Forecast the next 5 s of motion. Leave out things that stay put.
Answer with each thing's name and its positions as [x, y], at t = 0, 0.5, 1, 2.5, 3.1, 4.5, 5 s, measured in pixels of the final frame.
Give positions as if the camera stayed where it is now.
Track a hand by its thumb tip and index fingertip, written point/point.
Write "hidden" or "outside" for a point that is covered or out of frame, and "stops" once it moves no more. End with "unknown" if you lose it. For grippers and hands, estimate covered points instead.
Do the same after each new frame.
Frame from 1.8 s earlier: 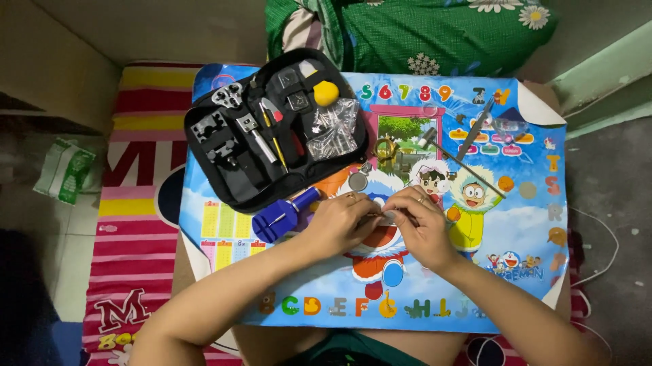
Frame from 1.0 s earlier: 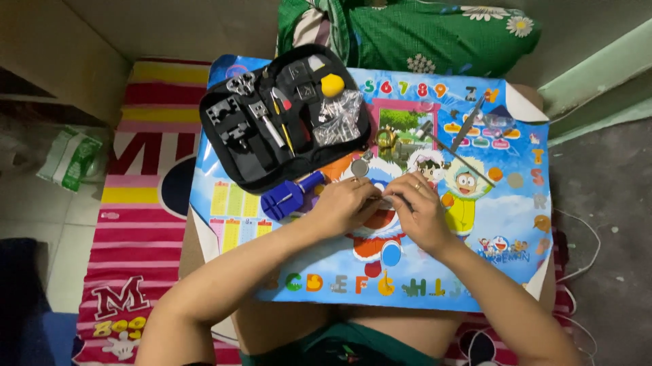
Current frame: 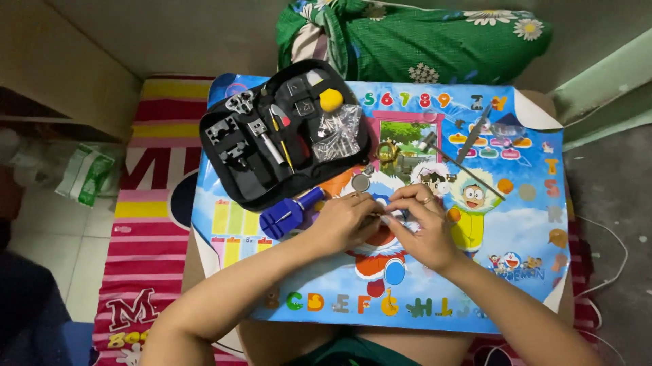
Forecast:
left hand: [380, 223]/[375, 215] [376, 216]/[373, 210] [374, 204]/[373, 205] [379, 215]/[373, 212] [376, 220]/[377, 214] [379, 224]/[381, 215] [376, 214]/[369, 208]
right hand: [387, 215]/[387, 210] [391, 215]/[389, 216] [391, 215]/[384, 214] [387, 212]/[381, 209] [393, 217]/[388, 205] [394, 223]/[388, 212] [417, 195]/[412, 183]

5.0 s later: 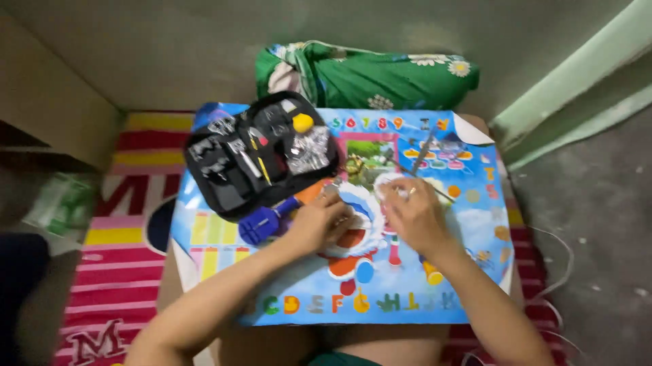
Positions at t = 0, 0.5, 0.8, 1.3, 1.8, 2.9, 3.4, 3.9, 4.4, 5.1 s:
small watchmaker's hammer: [426, 183] [423, 179] [385, 221] [384, 220] [390, 223] [388, 223] [392, 219] [432, 179] [425, 178] [430, 187]
metal link watch band: hidden hidden [348, 219] [344, 218] [344, 219] [345, 220] [345, 221] [332, 209] stops
left hand: [350, 224]/[344, 218] [355, 225]/[351, 217] [351, 223]/[349, 218] [350, 223]/[348, 217] [350, 223]/[349, 217] [350, 225]/[349, 218] [350, 225]/[347, 218] [344, 206]/[340, 204] [347, 217]/[343, 211] [348, 214]/[345, 212]
right hand: [385, 203]/[380, 193] [431, 188]/[426, 176] [402, 219]/[392, 213] [396, 218]/[391, 216] [399, 221]/[395, 217] [396, 221]/[393, 218] [400, 217]/[395, 214] [436, 187]/[435, 183] [433, 188]/[429, 183] [387, 181]/[385, 180]

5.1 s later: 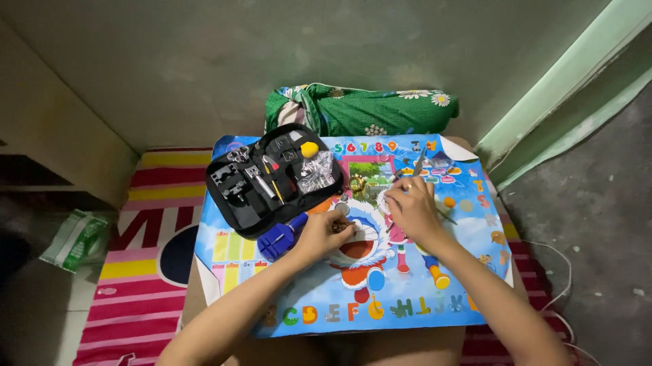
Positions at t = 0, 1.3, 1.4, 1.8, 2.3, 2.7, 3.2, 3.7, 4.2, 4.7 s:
right hand: [388, 197]/[386, 197] [369, 219]/[363, 212] [367, 218]/[361, 212] [364, 220]/[358, 216] [366, 224]/[359, 221] [368, 225]/[360, 223] [367, 225]/[360, 224] [367, 221]/[369, 221] [401, 193]/[402, 198] [399, 198]/[390, 197]

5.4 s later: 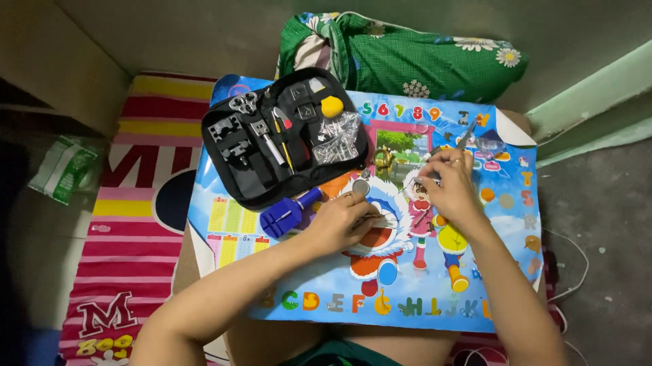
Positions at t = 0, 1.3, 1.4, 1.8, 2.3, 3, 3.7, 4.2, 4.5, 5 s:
right hand: [423, 180]/[424, 178] [389, 210]/[379, 210] [389, 210]/[379, 210] [386, 212]/[376, 213] [387, 215]/[374, 207] [380, 215]/[377, 209] [381, 214]/[382, 214] [376, 216]/[377, 214] [391, 211]/[386, 207] [456, 197]/[458, 180]

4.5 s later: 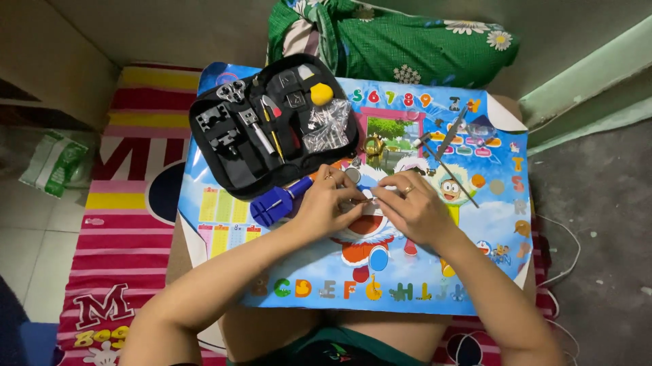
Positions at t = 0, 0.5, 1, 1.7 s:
small watchmaker's hammer: [448, 173] [444, 167] [404, 201] [405, 203]
right hand: [382, 193]/[377, 189] [448, 180]/[450, 162] [424, 200]/[409, 194] [424, 202]/[411, 198]

